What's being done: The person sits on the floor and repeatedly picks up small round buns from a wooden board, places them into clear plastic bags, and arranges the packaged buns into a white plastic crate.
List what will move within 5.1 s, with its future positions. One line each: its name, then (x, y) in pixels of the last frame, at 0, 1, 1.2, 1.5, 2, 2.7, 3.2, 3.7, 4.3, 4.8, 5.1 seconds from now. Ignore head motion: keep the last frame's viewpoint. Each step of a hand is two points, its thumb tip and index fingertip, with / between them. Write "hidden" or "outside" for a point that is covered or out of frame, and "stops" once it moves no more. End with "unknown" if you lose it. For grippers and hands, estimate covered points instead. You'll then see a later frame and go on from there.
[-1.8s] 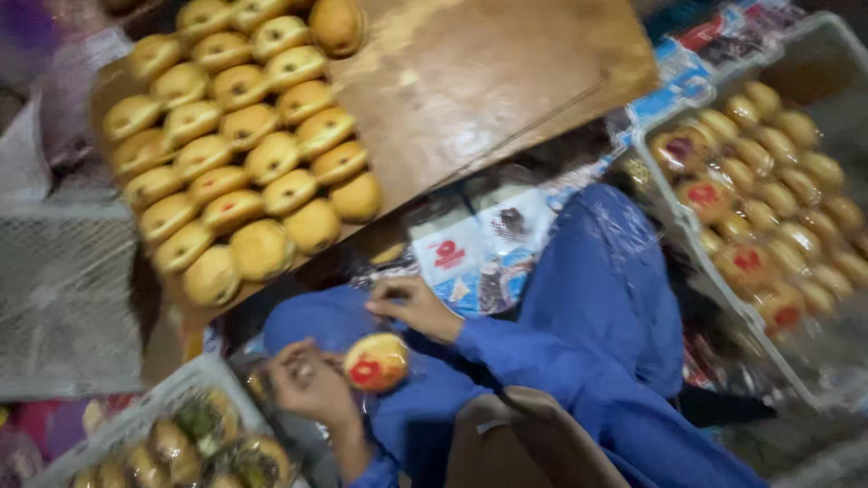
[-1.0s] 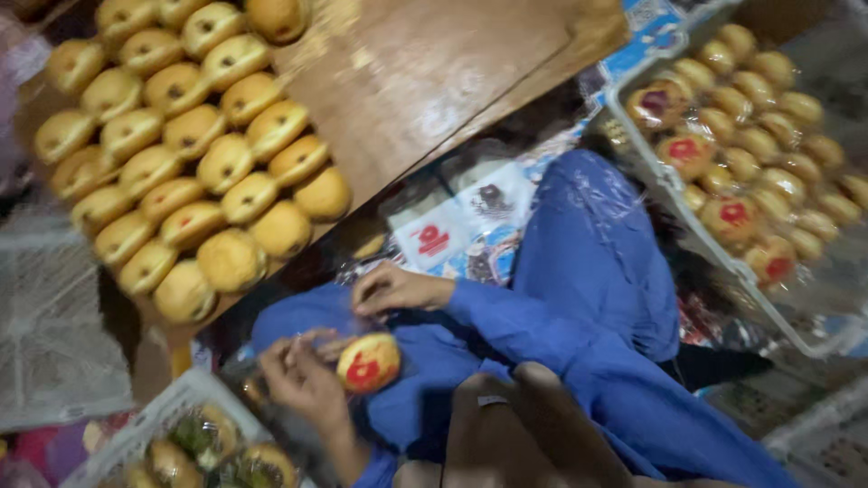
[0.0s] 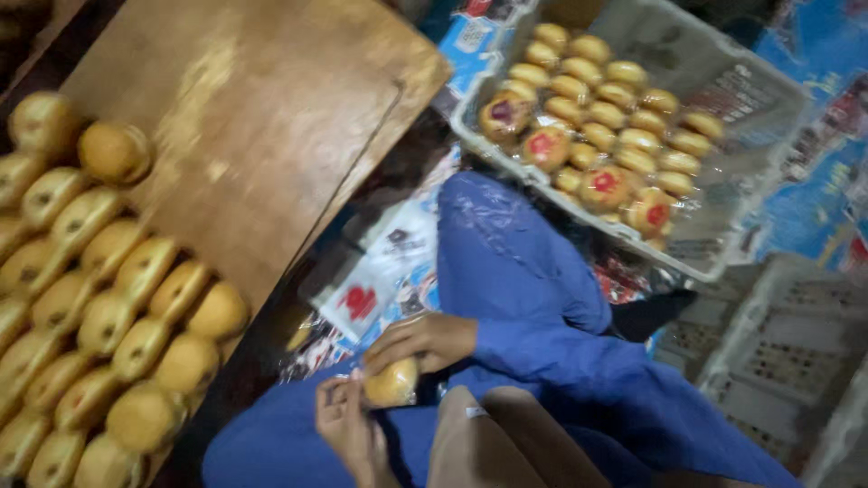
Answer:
bun in clear bag with red logo: (391, 381) (692, 208) (659, 224) (649, 215) stops
round golden bun: (114, 152) (114, 152) (114, 152) (114, 152) (114, 152) (114, 152) (114, 152) (114, 152) (114, 152) (126, 157) (256, 381)
clear plastic bag with red logo: (357, 300) (357, 300) (357, 300) (357, 300) (357, 300) (357, 300) (344, 305) (319, 301) (163, 401) (120, 441) (183, 409)
left hand: (347, 381)/(341, 382) (380, 328)/(388, 322) (395, 329)/(395, 322) (565, 252)/(544, 202) (646, 236)/(654, 216) (633, 306)/(619, 302) (375, 341)/(347, 335) (292, 336)/(271, 333) (76, 464)/(85, 433) outside/(40, 457) outside/(108, 413)
right hand: (406, 375)/(373, 361) (685, 215)/(699, 217) (669, 219)/(702, 215) (593, 85)/(579, 73) outside/(528, 2) (478, 3)/(476, 3) (328, 301)/(319, 289) (329, 314)/(324, 301) (143, 293)/(120, 251) (78, 210)/(68, 158) (255, 439)/(188, 415)

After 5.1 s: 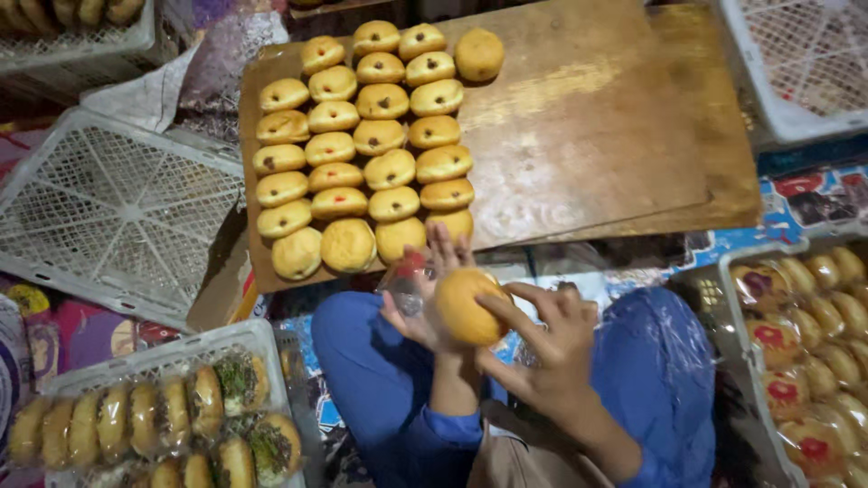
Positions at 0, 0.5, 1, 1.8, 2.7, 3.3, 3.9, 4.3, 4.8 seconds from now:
round golden bun: (469, 306) (467, 321) (576, 420) (519, 430) (438, 313) (458, 282) stops
clear plastic bag with red logo: (414, 275) (469, 335) (597, 447) (530, 442) (439, 315) (456, 285) stops
round golden bun: (479, 54) (479, 54) (479, 54) (479, 54) (479, 54) (479, 54) (479, 54) (486, 53) (528, 283)
clear plastic bag with red logo: (509, 306) (509, 306) (509, 306) (509, 306) (509, 306) (508, 301) (477, 276) (336, 288) (420, 257)
left hand: (378, 295)/(408, 240) (465, 371)/(446, 283) (564, 428)/(558, 409) (498, 437)/(488, 432) (413, 315)/(410, 323) (510, 299)/(496, 279) (434, 256)/(432, 226) (292, 283)/(306, 269) (380, 243)/(404, 221)
right hand: (489, 348)/(493, 295) (520, 351)/(515, 323) (635, 424)/(611, 394) (626, 333)/(629, 303) (508, 294)/(510, 292) (534, 319)/(529, 307) (499, 325)/(472, 262) (476, 73)/(503, 29) (521, 306)/(583, 225)

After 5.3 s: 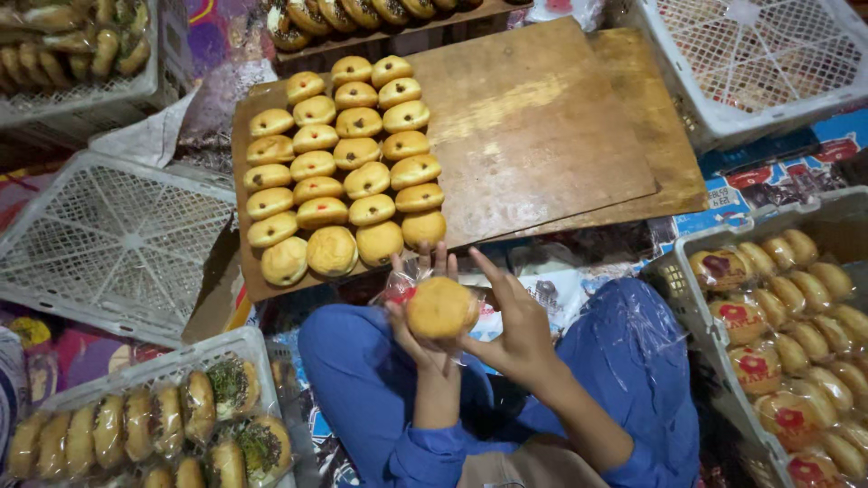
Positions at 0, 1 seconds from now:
round golden bun: (441, 308) (532, 373)
clear plastic bag with red logo: (411, 291) (521, 380)
left hand: (387, 304)/(397, 247) (511, 380)/(499, 373)
right hand: (450, 334)/(474, 249) (559, 369)/(544, 330)

